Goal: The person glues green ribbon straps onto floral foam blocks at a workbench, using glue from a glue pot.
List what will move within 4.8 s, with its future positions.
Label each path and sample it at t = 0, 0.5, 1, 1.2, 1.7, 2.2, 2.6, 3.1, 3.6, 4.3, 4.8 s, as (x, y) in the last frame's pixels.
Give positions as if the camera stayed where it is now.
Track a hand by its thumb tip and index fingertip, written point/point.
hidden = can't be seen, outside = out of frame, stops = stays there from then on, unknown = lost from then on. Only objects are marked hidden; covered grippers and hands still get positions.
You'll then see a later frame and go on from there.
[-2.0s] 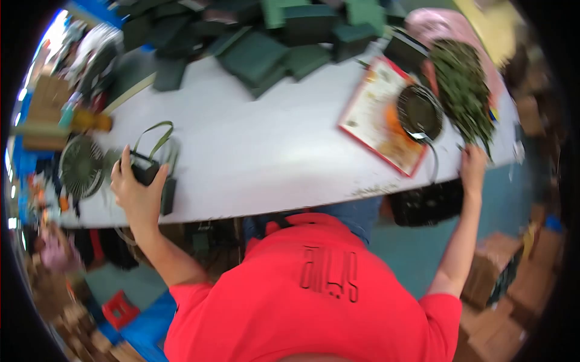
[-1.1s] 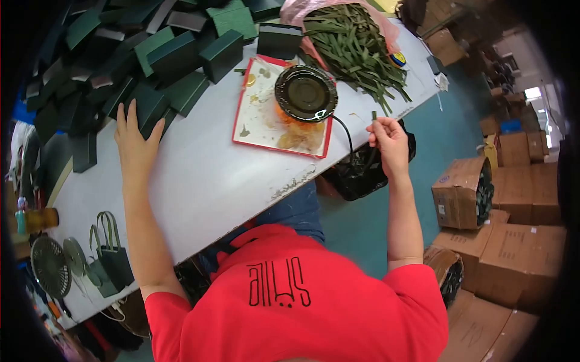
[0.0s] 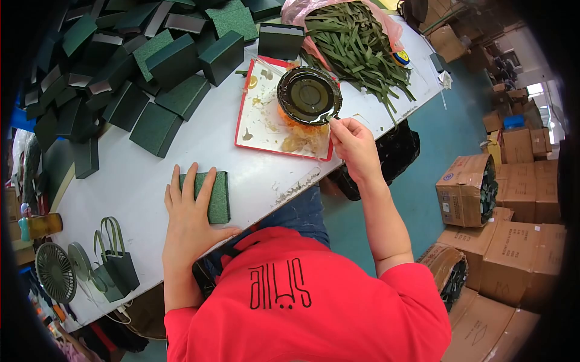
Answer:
dark green box: (207, 196) (220, 194) (241, 203) (240, 204) (244, 208) (232, 194) (236, 190) (224, 198) (242, 197) (250, 197) (251, 205)
green ribbon strap: (333, 136) (340, 136) (265, 212) (259, 217) (267, 218) (266, 205) (271, 200) (296, 187) (304, 184) (309, 175) (306, 212)
left hand: (227, 228)/(212, 172) (233, 220)/(210, 169) (256, 231)/(240, 168) (255, 232)/(238, 168) (254, 231)/(244, 173) (246, 218)/(227, 160) (256, 215)/(227, 155) (239, 224)/(213, 167) (252, 223)/(235, 166) (259, 222)/(246, 166) (261, 233)/(250, 169)
right hand: (332, 120)/(333, 128) (344, 126)/(344, 135) (266, 213)/(276, 214) (259, 221)/(270, 222) (261, 224)/(275, 227) (305, 179)/(294, 172) (273, 228)/(264, 237) (341, 161)/(329, 153) (349, 135)/(342, 134) (332, 121)/(331, 129) (301, 175)/(301, 178)

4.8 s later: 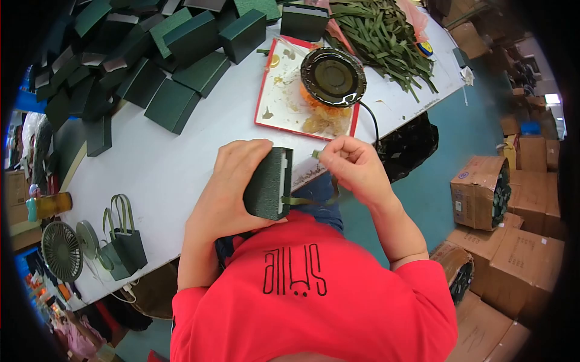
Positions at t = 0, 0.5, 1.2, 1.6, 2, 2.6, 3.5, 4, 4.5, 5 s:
dark green box: (269, 184) (271, 190) (267, 186) (271, 190) (270, 185) (251, 170) (181, 168) (215, 171) (228, 170) (229, 170)
green ribbon strap: (326, 195) (311, 210) (298, 185) (301, 191) (306, 184) (298, 169) (242, 176) (215, 180) (228, 183) (228, 184)
green ribbon strap: hidden hidden hidden hidden hidden hidden (387, 61) (392, 78) (366, 127) (347, 126)
left hand: (277, 214)/(270, 146) (279, 219)/(275, 152) (275, 218)/(267, 150) (273, 215)/(273, 153) (273, 212)/(272, 151) (260, 197)/(248, 142) (206, 187)/(189, 195) (225, 199)/(220, 157) (240, 196)/(232, 148) (240, 197)/(232, 149)
right hand: (323, 156)/(322, 159) (291, 169)/(297, 174) (316, 146)/(308, 146) (298, 168)/(305, 164) (301, 162)/(307, 162) (323, 162)/(320, 156) (383, 61)/(382, 54) (400, 80)/(398, 76) (369, 118)/(364, 124) (353, 104)/(350, 114)

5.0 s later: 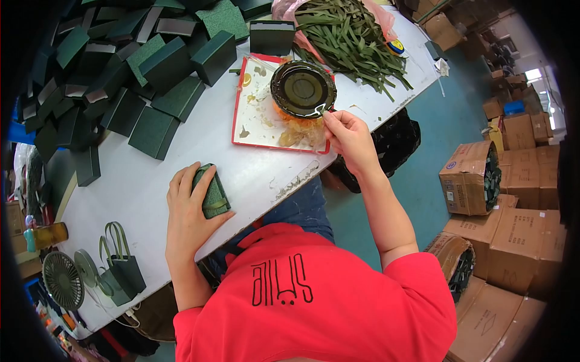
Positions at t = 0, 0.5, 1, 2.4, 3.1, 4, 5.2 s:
dark green box: (212, 191) (214, 190) (235, 197) (236, 195) (230, 192) (252, 211) (233, 194)
green ribbon strap: (213, 204) (211, 205) (231, 214) (237, 218) (230, 214) (255, 229) (243, 213)
green ribbon strap: (321, 136) (328, 134) (258, 208) (259, 204) (258, 200) (289, 207) (274, 219)
left hand: (226, 216)/(213, 171) (228, 213)/(211, 166) (251, 227)/(238, 167) (248, 218)/(239, 172) (246, 215)/(231, 166) (268, 244)/(259, 191) (261, 217)/(222, 162)
right hand: (325, 114)/(323, 123) (327, 129)/(325, 138) (257, 211)/(267, 216) (256, 209)/(270, 209) (269, 203)/(270, 200) (303, 190)/(303, 192) (277, 218)/(274, 235)

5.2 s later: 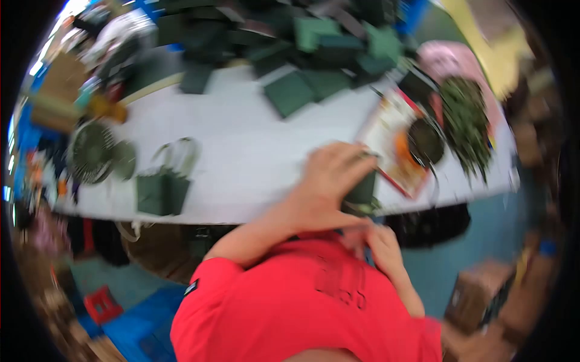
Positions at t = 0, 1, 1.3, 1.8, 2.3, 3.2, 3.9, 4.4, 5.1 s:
dark green box: (361, 188) (342, 187) (344, 187) hidden hidden (357, 208) (351, 200) (332, 183) (150, 199)
green ribbon strap: (359, 207) (330, 202) (333, 202) hidden hidden (344, 223) (339, 214) (319, 194) (155, 175)
green ribbon strap: (370, 226) (389, 204) (381, 208) (389, 202) (388, 200) (370, 236) (371, 215) (377, 199) (170, 152)
left hand: (364, 219)/(373, 160) (342, 215)/(353, 162) (344, 215)/(357, 165) unknown
right hand: (366, 227)/(348, 240) (435, 201)/(430, 192) (441, 193)/(435, 188) (437, 172)/(431, 178) (436, 171)/(431, 177) (379, 198)/(379, 206) (437, 193)/(435, 182) (439, 196)/(430, 190) (436, 190)/(431, 186)

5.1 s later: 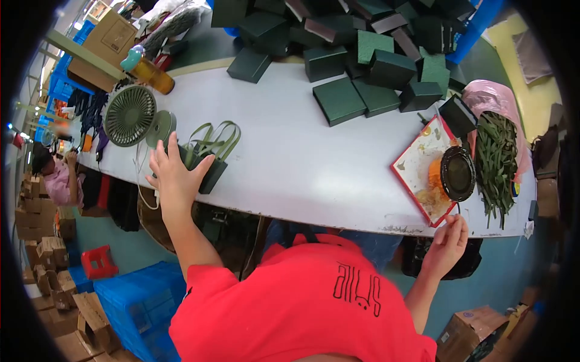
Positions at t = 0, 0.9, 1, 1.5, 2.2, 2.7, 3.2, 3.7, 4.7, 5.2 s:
dark green box: (339, 100) (339, 100) (339, 100) (339, 100) (339, 100) (339, 100) (339, 100) (339, 100) (333, 119) (340, 164)
green ribbon strap: (192, 150) (203, 139) stops
left hand: (207, 159)/(172, 135) (374, 235)/(379, 230) (376, 234)/(379, 230) (373, 212)/(382, 210) (384, 228)/(389, 224) (385, 225)/(385, 220) (383, 240)/(381, 232) (378, 236)/(372, 232) (335, 141)/(342, 86) (331, 189)/(351, 136)
right hand: (458, 221)/(454, 216) (376, 234)/(378, 234) (377, 233)/(379, 234) (388, 225)/(389, 227) (390, 221)/(386, 229) (393, 221)/(392, 224) (386, 226)/(386, 227) (428, 218)/(423, 206) (493, 209)/(489, 211) (484, 191)/(486, 196)

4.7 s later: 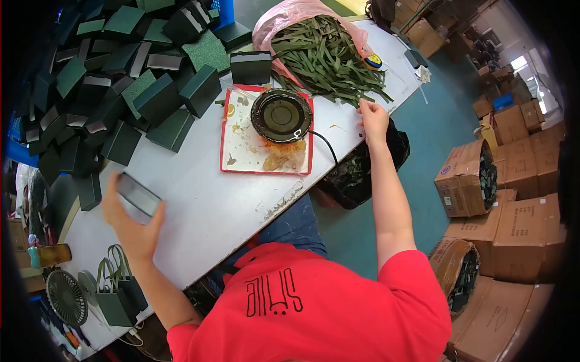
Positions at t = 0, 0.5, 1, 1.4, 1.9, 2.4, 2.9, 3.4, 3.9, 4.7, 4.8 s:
dark green box: (138, 196) (184, 211) (191, 210) (207, 216) (209, 213) (209, 213) (209, 213) (218, 220) (224, 225) (225, 215) (228, 219)
green ribbon strap: hidden (340, 96) (347, 115) (307, 174) (303, 165) (298, 169) (300, 169) (245, 232) (245, 234) (257, 221) (261, 217)
left hand: (156, 206)/(117, 173) (197, 232)/(168, 186) (208, 232)/(175, 182) (222, 243)/(192, 186) (221, 235)/(198, 188) (219, 236)/(197, 188) (218, 236)/(196, 188) (237, 247)/(213, 187) (237, 249)/(223, 194) (241, 238)/(217, 185) (243, 242)/(222, 188)
right hand: (359, 99)/(359, 104) (335, 95)/(343, 96) (373, 137)/(378, 144) (314, 177)/(308, 168) (307, 152)/(304, 152) (302, 138)/(302, 146) (303, 138)/(307, 147) (246, 232)/(254, 235) (242, 236)/(256, 239) (258, 232)/(247, 236) (266, 209)/(253, 207)

